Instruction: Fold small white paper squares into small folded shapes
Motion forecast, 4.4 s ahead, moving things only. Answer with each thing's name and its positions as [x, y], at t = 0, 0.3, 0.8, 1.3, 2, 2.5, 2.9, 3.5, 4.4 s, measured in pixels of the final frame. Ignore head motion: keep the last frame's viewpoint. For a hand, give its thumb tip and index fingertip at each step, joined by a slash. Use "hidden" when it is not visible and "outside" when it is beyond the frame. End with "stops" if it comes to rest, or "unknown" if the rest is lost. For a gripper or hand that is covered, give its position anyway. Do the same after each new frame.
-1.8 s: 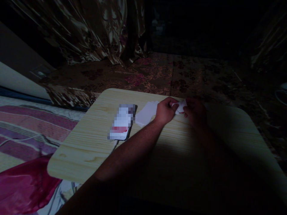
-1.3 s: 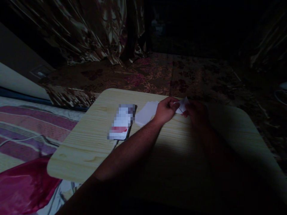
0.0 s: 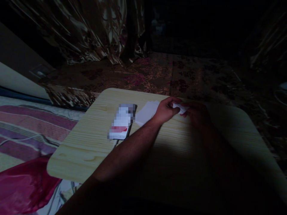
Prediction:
left hand: [180, 110]/[181, 103] [179, 110]/[181, 103] [178, 106]/[178, 105] [180, 107]/[179, 102] [179, 105]/[178, 106] [181, 105]/[178, 106] [181, 105]/[177, 106] [181, 106]/[178, 107] [179, 103]/[175, 104]

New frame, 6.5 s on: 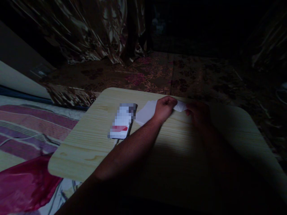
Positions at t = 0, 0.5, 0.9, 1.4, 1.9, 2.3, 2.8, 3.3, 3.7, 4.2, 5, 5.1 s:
left hand: [177, 101]/[176, 104] [177, 102]/[176, 104] [177, 104]/[180, 101] [178, 103]/[179, 101] [179, 102]/[179, 101] [178, 101]/[178, 101] [179, 102]/[178, 102] [180, 105]/[180, 103] [182, 104]/[181, 104] [181, 104]/[180, 104] [176, 104]/[177, 103] [176, 103]/[177, 103]
right hand: [186, 105]/[187, 107] [187, 104]/[188, 107] [187, 104]/[188, 107] [187, 103]/[188, 107] [186, 104]/[187, 108] [187, 104]/[185, 104] [186, 103]/[186, 112] [186, 103]/[185, 106] [185, 102]/[184, 106] [185, 104]/[182, 102] [189, 101]/[190, 98] [189, 101]/[191, 102]

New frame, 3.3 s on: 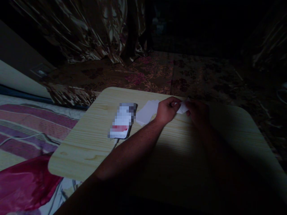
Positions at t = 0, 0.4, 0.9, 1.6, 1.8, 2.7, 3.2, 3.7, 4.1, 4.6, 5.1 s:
small folded white paper: [182, 107] [182, 110] [182, 109] [183, 104] [183, 103] stops
right hand: [186, 102]/[186, 106] [186, 102]/[185, 106] [185, 104]/[183, 102] [190, 101]/[190, 98] [189, 101]/[191, 102] [186, 104]/[187, 109] [184, 105]/[186, 110] [183, 105]/[185, 111] [183, 106]/[185, 108] [183, 106]/[185, 109] [182, 107]/[185, 111]

